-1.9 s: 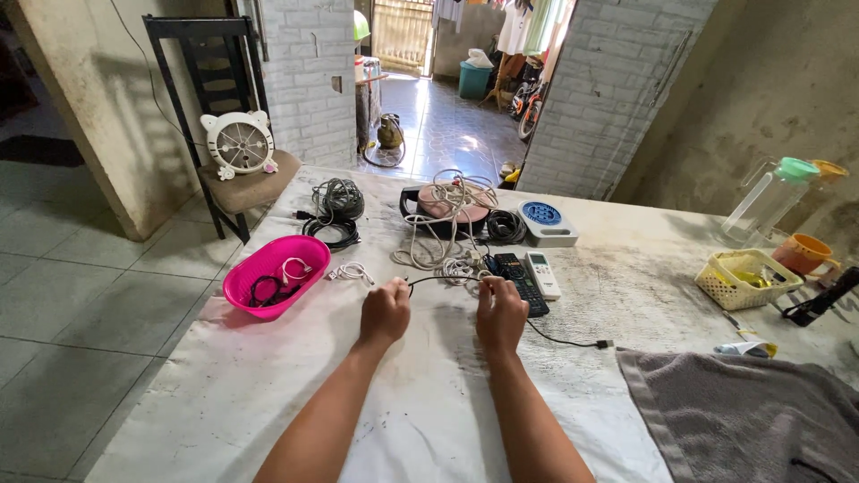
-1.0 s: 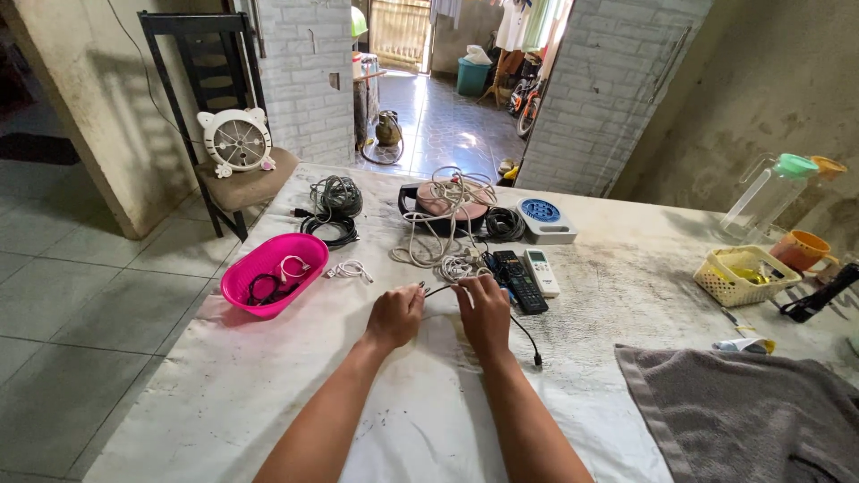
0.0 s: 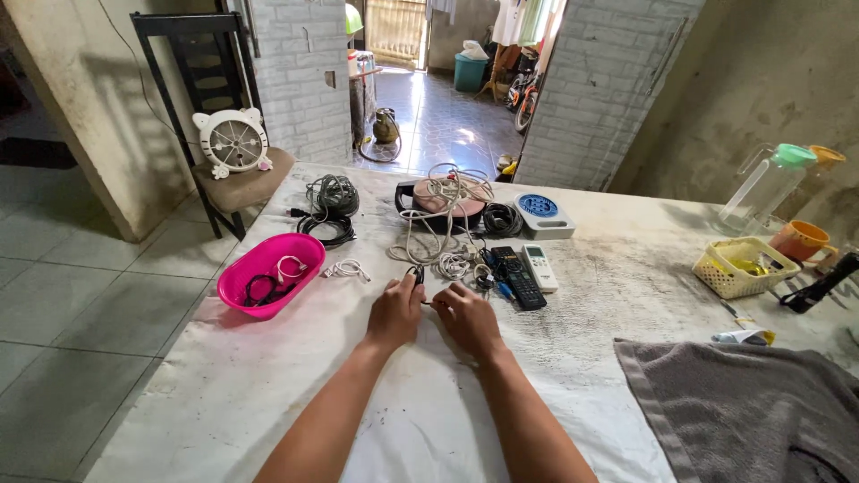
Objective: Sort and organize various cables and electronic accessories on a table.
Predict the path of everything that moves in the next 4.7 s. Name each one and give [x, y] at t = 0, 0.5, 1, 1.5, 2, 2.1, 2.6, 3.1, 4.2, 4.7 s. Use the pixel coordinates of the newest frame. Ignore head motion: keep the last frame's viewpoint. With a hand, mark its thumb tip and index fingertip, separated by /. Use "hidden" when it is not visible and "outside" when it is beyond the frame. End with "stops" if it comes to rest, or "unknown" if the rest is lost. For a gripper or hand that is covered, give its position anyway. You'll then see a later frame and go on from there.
black USB cable: [417, 279] [425, 294] [424, 298] [436, 303] [434, 303] [435, 304] [435, 308] [438, 317] [434, 298] [438, 300]
left hand: [421, 286]/[417, 292] [424, 289]/[420, 298] [410, 275]/[412, 297] [426, 288]/[420, 297] [413, 283]/[408, 286] [403, 277]/[402, 279] [425, 291]/[431, 296] [437, 298]/[441, 282] [426, 297]/[423, 290] [425, 308]/[427, 295]
right hand: [435, 306]/[436, 304] [446, 291]/[445, 284] [443, 292]/[433, 287] [446, 292]/[449, 299] [445, 293]/[448, 299] [445, 294]/[450, 298] [446, 296]/[444, 293] [441, 301]/[440, 295] [438, 305]/[437, 290] [439, 307]/[436, 302]

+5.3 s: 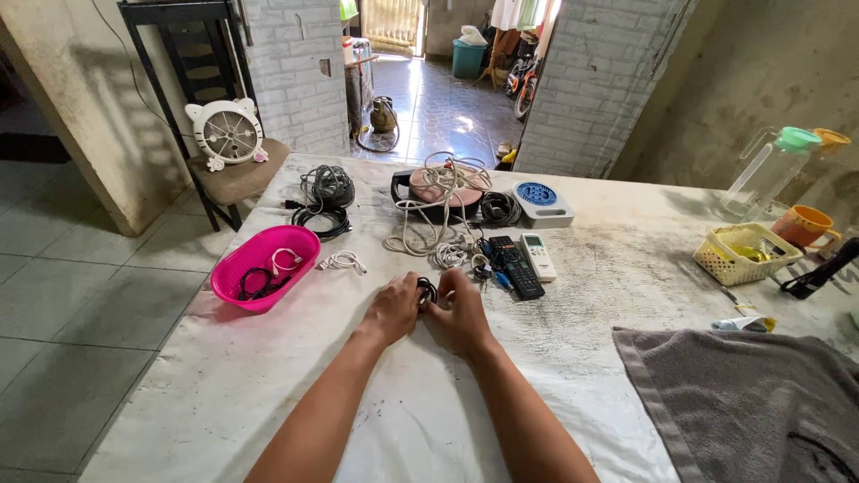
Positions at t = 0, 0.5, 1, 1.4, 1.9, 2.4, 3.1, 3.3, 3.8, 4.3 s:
left hand: [419, 290]/[414, 286] [421, 286]/[411, 286] [420, 294]/[418, 282] [422, 295]/[422, 286] [413, 296]/[411, 286] [414, 279]/[397, 283] [419, 287]/[409, 283] [417, 288]/[405, 284] [426, 287]/[415, 290] [424, 276]/[410, 280]
right hand: [424, 300]/[441, 291] [431, 299]/[425, 300] [428, 295]/[433, 267] [436, 291]/[431, 283] [422, 301]/[415, 289] [430, 288]/[425, 282] [435, 295]/[437, 294] [439, 293]/[443, 293] [443, 288]/[435, 273] [438, 285]/[439, 287]

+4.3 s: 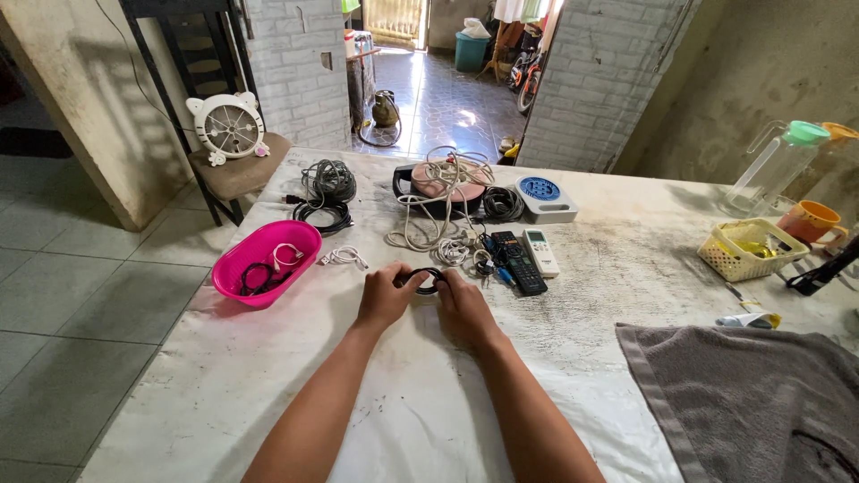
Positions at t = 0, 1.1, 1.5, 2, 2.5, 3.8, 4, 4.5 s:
black USB cable: [424, 280] [427, 279] [411, 263] [289, 233] [254, 268] [270, 274] stops
left hand: [426, 273]/[412, 277] [416, 274]/[413, 262] [402, 255]/[400, 249] [275, 229]/[268, 232] [224, 257]/[222, 250] [269, 241]/[258, 238] [305, 231]/[298, 230] [421, 290]/[421, 287]
right hand: [439, 282]/[440, 285] [439, 287]/[448, 277] [422, 274]/[424, 269] [307, 247]/[304, 231] [278, 260]/[259, 254] [335, 242]/[329, 238] [382, 248]/[379, 244] [507, 255]/[506, 249]

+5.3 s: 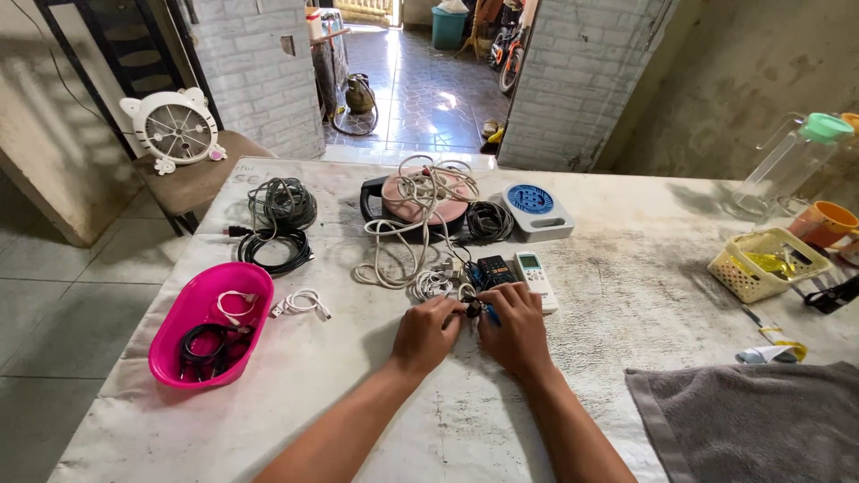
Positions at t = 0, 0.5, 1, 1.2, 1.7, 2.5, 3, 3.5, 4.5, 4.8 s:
short thin black cable: [472, 309] [457, 319] [407, 358] [406, 353] [404, 344] [400, 338] [403, 328] [403, 322] [409, 330] [407, 331]
left hand: [457, 317]/[461, 306] [441, 332]/[440, 323] [392, 378]/[386, 369] [393, 372]/[395, 355] [390, 342]/[388, 338] [388, 341]/[385, 333] [394, 329]/[389, 326] [397, 322]/[383, 326] [390, 341]/[387, 326] [392, 344]/[393, 332]
right hand: [483, 315]/[482, 297] [464, 334]/[459, 315] [401, 386]/[405, 378] [406, 373]/[410, 365] [401, 344]/[408, 340] [404, 333]/[407, 334] [410, 325]/[416, 327] [413, 316]/[412, 317] [415, 330]/[414, 318] [411, 332]/[410, 327]

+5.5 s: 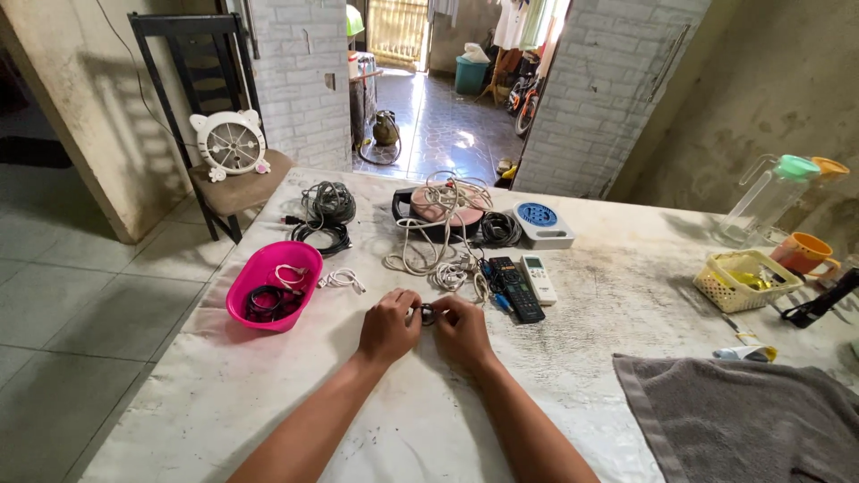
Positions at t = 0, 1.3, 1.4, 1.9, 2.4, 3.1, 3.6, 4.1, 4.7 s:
short thin black cable: [428, 314] [431, 313] [433, 313] [450, 301] [435, 292] [446, 301] [447, 312] [494, 335] [501, 336]
left hand: [417, 310]/[415, 305] [428, 324]/[432, 307] [427, 321]/[431, 308] [438, 308]/[425, 308] [412, 293]/[406, 291] [387, 295]/[397, 290] [411, 312]/[416, 306] [419, 321]/[421, 313] [415, 323]/[423, 319]
right hand: [438, 312]/[432, 308] [440, 313]/[439, 309] [442, 310]/[440, 306] [466, 301]/[465, 292] [460, 298]/[460, 297] [504, 290]/[507, 288] [477, 303]/[479, 299] [436, 321]/[432, 317] [437, 329]/[435, 326]

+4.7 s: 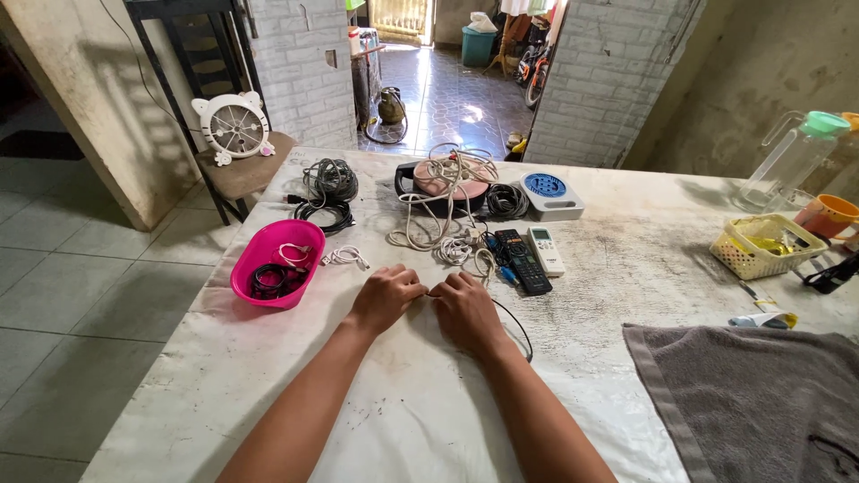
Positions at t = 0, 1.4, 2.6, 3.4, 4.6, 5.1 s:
short thin black cable: [502, 309] [434, 292] [431, 281] [449, 286] [450, 297] [471, 296]
left hand: [415, 297]/[423, 293] [421, 300]/[428, 294] [393, 275]/[404, 271] [393, 283]/[397, 281] stops
right hand: [436, 302]/[434, 299] [447, 298]/[438, 290] [467, 291]/[452, 287] [515, 279]/[504, 283] [479, 328]/[509, 299] [398, 317]/[411, 283]

